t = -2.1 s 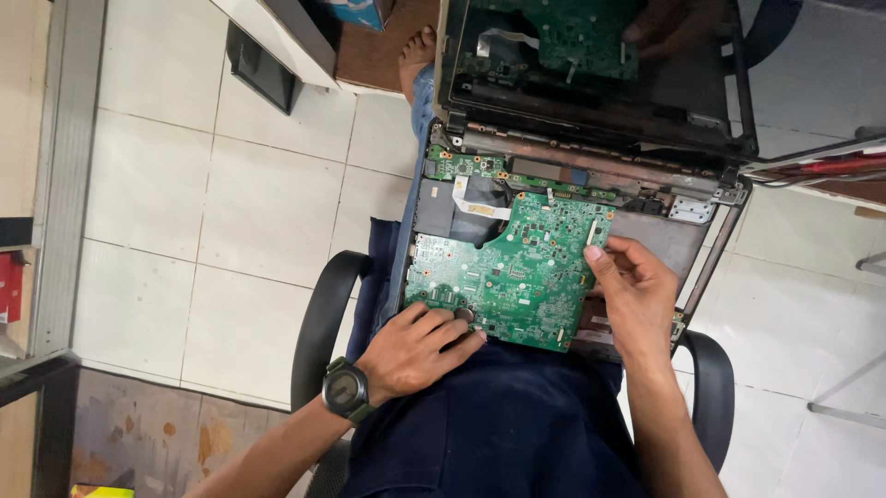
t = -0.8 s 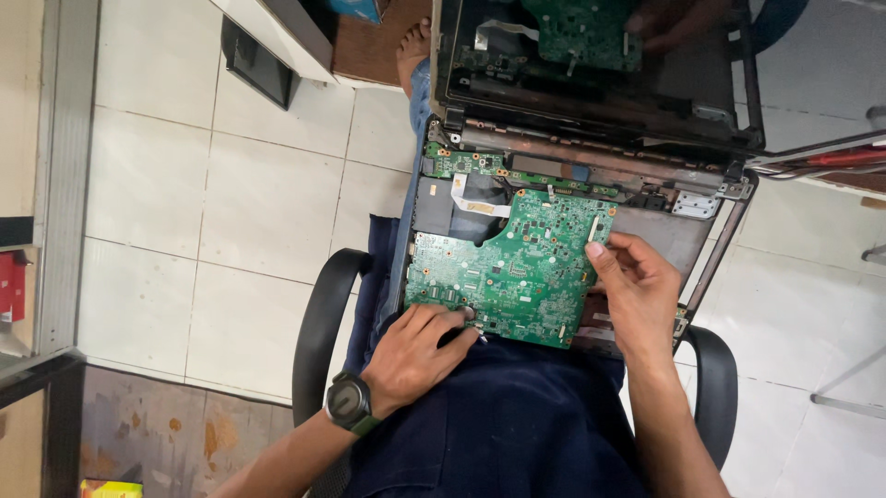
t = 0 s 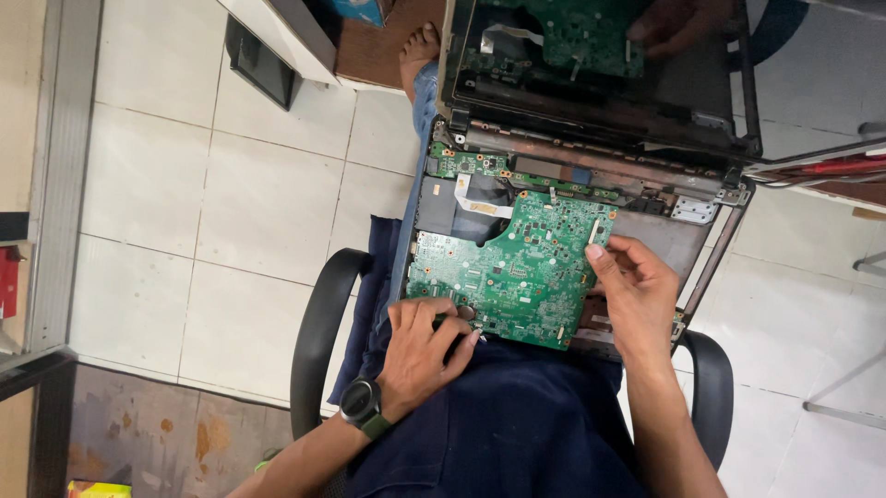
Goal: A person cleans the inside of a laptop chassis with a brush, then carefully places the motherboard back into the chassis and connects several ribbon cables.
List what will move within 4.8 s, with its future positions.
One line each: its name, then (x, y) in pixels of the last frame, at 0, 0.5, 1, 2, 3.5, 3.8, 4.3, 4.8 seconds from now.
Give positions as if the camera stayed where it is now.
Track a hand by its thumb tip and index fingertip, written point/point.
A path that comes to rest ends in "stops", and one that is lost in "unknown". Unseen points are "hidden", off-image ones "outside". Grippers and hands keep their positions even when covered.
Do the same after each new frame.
right hand: (591, 249)/(602, 236) (592, 245)/(595, 240) (591, 245)/(595, 240) (591, 245)/(596, 239) (598, 246)/(602, 244) (505, 322)/(515, 313) (483, 322)/(492, 323) (479, 324)/(483, 321)

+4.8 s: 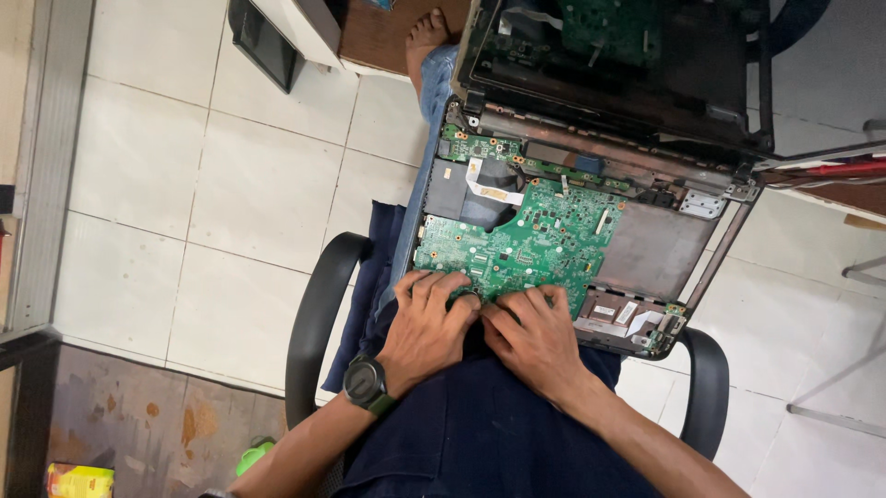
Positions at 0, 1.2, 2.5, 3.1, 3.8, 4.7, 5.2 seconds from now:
left hand: (480, 308)/(473, 303) (452, 297)/(438, 283) (485, 328)/(414, 245) (486, 337)/(414, 242) (488, 344)/(412, 243) stops
right hand: (481, 314)/(485, 311) (485, 310)/(487, 312) (495, 352)/(502, 354) stops

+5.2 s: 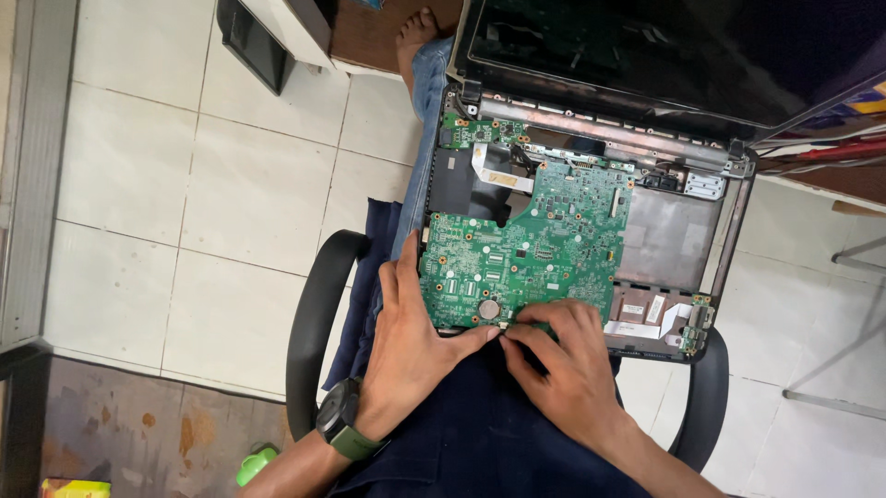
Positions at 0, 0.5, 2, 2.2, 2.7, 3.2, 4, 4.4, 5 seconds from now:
left hand: (497, 331)/(414, 231) (495, 333)/(416, 233) (490, 333)/(416, 234) (490, 333)/(416, 232) (439, 259)/(425, 239) (533, 248)/(506, 196) (535, 240)/(506, 193) (536, 234)/(510, 191) (532, 241)/(511, 187)
right hand: (502, 338)/(511, 334) (502, 336)/(510, 335) (505, 327)/(506, 324) (536, 314)/(535, 300) (627, 259)/(635, 231) (618, 251)/(605, 223) (607, 247)/(595, 233) (608, 248)/(594, 234) (646, 264)/(633, 255)

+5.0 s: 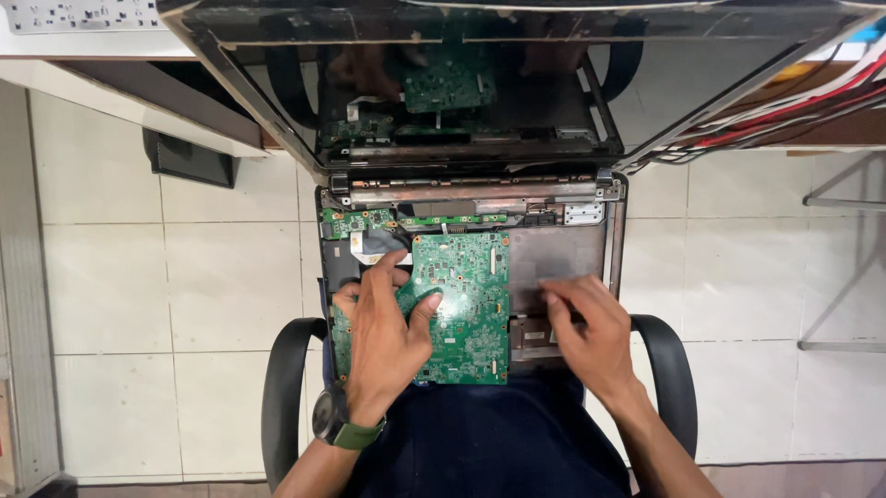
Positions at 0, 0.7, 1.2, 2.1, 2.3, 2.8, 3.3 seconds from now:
left hand: (439, 297)/(404, 254) (432, 301)/(401, 255) (435, 294)/(407, 253) (420, 240)/(442, 231) (413, 245)/(444, 244) (424, 221)/(447, 232) (433, 223)/(431, 225)
right hand: (549, 291)/(537, 285) (505, 369)/(517, 363) (512, 374)/(512, 350) (501, 258)/(507, 230) (506, 266)/(512, 237) (507, 271)/(513, 240) (507, 270)/(507, 230)

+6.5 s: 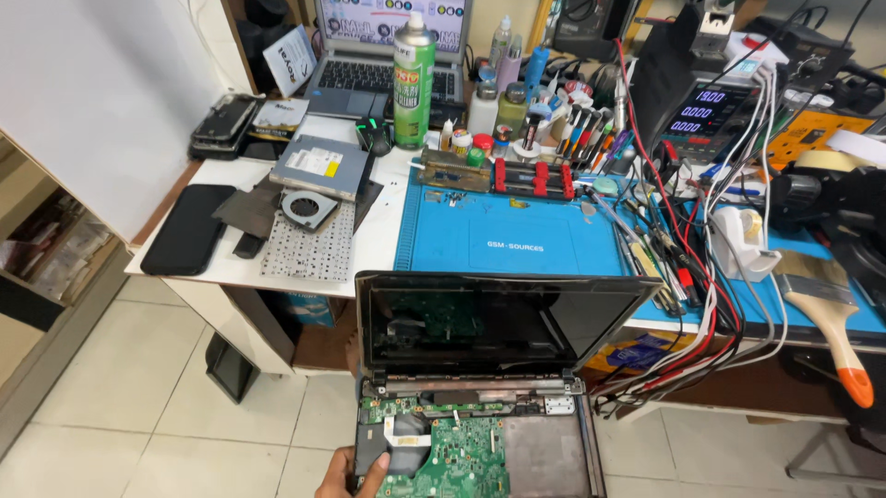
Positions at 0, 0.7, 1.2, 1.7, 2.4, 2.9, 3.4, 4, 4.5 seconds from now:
green laptop motherboard: (446, 468) outside outside outside outside outside outside outside outside
open laptop chassis with screen: (478, 390) (478, 395) (476, 404) (478, 409) (471, 396) stops
left hand: (387, 453)/(372, 466) (400, 460)/(384, 445) (401, 470)/(388, 453) (406, 473)/(388, 457) (440, 438)/(437, 433) (439, 430)/(437, 435) (437, 430)/(444, 431) (368, 444)/(371, 445) (369, 467)/(372, 471)
right hand: outside (510, 436)/(510, 431) (526, 464)/(533, 461) (531, 470)/(540, 467) (521, 471)/(529, 461) (519, 469)/(527, 462) (516, 465)/(525, 462) (506, 443)/(510, 435) (512, 440)/(515, 433)

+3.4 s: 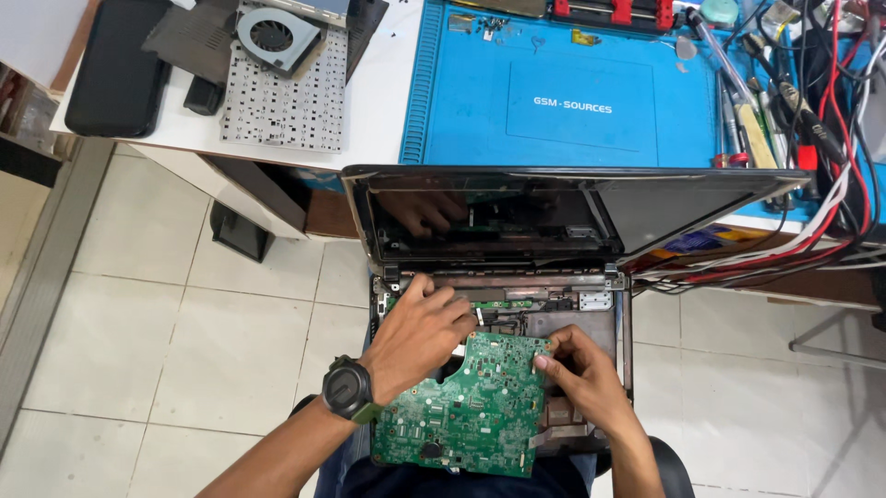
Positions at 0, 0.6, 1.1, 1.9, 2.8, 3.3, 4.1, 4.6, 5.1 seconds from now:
left hand: (454, 324)/(462, 326) (376, 343)/(380, 343) (378, 365)/(383, 367) (357, 347)/(361, 355) (355, 348)/(363, 349) (359, 338)/(367, 345) (367, 340)/(371, 343) (359, 343)/(367, 346) (369, 336)/(373, 339)
right hand: (539, 359)/(548, 356) (530, 339)/(535, 331) (537, 335)/(540, 327) (535, 331)/(538, 330) (531, 337)/(535, 326) (535, 339)/(537, 335) (438, 320)/(436, 303) (422, 319)/(419, 304) (423, 320)/(414, 305)

